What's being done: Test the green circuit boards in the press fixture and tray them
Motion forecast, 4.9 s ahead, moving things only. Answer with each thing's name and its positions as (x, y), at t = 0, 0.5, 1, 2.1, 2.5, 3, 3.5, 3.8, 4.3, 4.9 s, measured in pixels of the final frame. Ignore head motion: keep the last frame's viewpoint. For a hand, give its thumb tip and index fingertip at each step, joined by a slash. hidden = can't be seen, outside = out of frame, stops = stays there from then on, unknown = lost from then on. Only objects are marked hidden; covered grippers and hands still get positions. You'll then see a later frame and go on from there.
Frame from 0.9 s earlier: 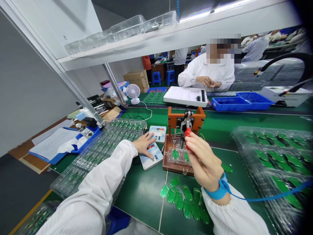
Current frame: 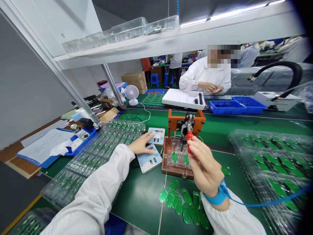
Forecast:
red-handled press lever: (190, 139) (190, 141) (191, 142) (190, 142) (191, 142) (191, 142) (191, 143) (191, 142) (198, 122) (189, 96)
left hand: (154, 153)/(154, 137) (147, 134)/(141, 138) (148, 135)/(142, 139) (148, 136)/(143, 139) (149, 136)/(144, 140) (148, 137)/(143, 140) (148, 137)/(144, 140) (149, 137)/(144, 140) (148, 137)/(144, 140) (155, 139)/(154, 142)
right hand: (190, 155)/(190, 147) (187, 153)/(190, 140) (187, 153)/(186, 142) (187, 153)/(188, 141) (187, 153)/(189, 142) (187, 153)/(189, 141) (186, 153)/(189, 142) (187, 152)/(187, 142) (201, 125)/(195, 110) (206, 107)/(205, 103)

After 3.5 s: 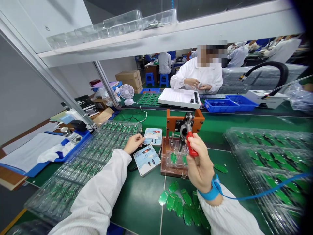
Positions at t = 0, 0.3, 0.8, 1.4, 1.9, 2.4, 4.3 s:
red-handled press lever: (192, 144) (192, 144) (202, 124) (188, 95) stops
green circuit board: (174, 158) (174, 158) (174, 158) (174, 158) (173, 158) (179, 186) hidden
green circuit board: (185, 159) (185, 159) (185, 159) (185, 159) (186, 162) (186, 192) hidden
left hand: (146, 138)/(141, 141) (146, 138)/(142, 142) (146, 138)/(142, 142) (153, 140)/(152, 143) (172, 157)/(174, 152) (176, 186)/(172, 184) (173, 175)/(170, 180)
right hand: (186, 154)/(190, 144) (188, 153)/(188, 144) (204, 127)/(198, 110) (205, 106)/(203, 103) (186, 156)/(185, 153) (185, 194)/(184, 191) (287, 158)/(276, 153)

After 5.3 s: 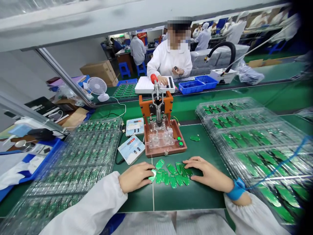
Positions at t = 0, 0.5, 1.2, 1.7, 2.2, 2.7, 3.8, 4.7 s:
red-handled press lever: (154, 78) (154, 78) (154, 78) (154, 78) (153, 78) (157, 109) (160, 118) (159, 118)
green circuit board: (153, 176) (149, 179) (156, 141) (155, 140) stops
green circuit board: (188, 170) (188, 168) (167, 140) (164, 137) (160, 137) stops
left hand: (152, 180)/(154, 178) (150, 184)/(151, 179) (156, 144)/(156, 141) (155, 151)/(157, 141) (153, 158)/(155, 156) (153, 157)/(155, 156) (139, 148)/(139, 133) (137, 151)/(135, 131)
right hand: (191, 177)/(184, 170) (189, 177)/(185, 169) (165, 144)/(163, 138) (171, 134)/(168, 132) (152, 61)/(147, 73) (161, 117)/(146, 100) (162, 136)/(157, 124) (162, 136)/(157, 125)

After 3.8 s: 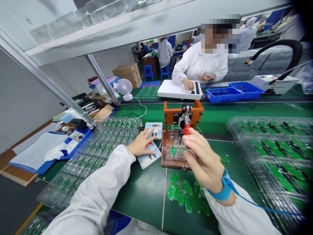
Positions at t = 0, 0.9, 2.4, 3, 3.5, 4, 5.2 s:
red-handled press lever: (187, 131) (187, 131) (189, 137) stops
left hand: (155, 154)/(157, 137) (152, 156)/(152, 135) (138, 130)/(133, 134) (140, 131)/(134, 135) (141, 131)/(136, 135) stops

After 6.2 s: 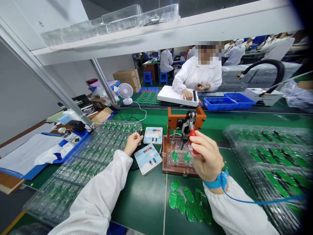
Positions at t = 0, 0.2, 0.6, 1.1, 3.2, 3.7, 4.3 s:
red-handled press lever: (195, 142) (202, 123) (189, 95) stops
left hand: (144, 136)/(138, 140) (144, 136)/(138, 140) (144, 136)/(138, 140) (169, 154)/(172, 149) unknown
right hand: (193, 151)/(190, 144) (208, 130)/(196, 121) (186, 81)/(181, 93) (195, 153)/(191, 149) (302, 146)/(305, 143) (289, 165)/(278, 162) (208, 208)/(202, 197)

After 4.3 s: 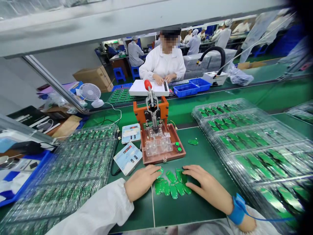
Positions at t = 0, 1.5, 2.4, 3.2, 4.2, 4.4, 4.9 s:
red-handled press lever: (148, 85) (148, 85) (148, 85) (147, 125) (154, 126) stops
green circuit board: (160, 172) (153, 147) (153, 149) stops
green circuit board: (184, 176) (164, 146) stops
left hand: (156, 177)/(162, 174) (153, 153)/(154, 148) (156, 162)/(154, 148) (131, 143)/(132, 137) unknown
right hand: (187, 182)/(182, 175) (164, 151)/(161, 146) (166, 92)/(165, 85) (155, 130)/(137, 119) (157, 144)/(148, 136) stops

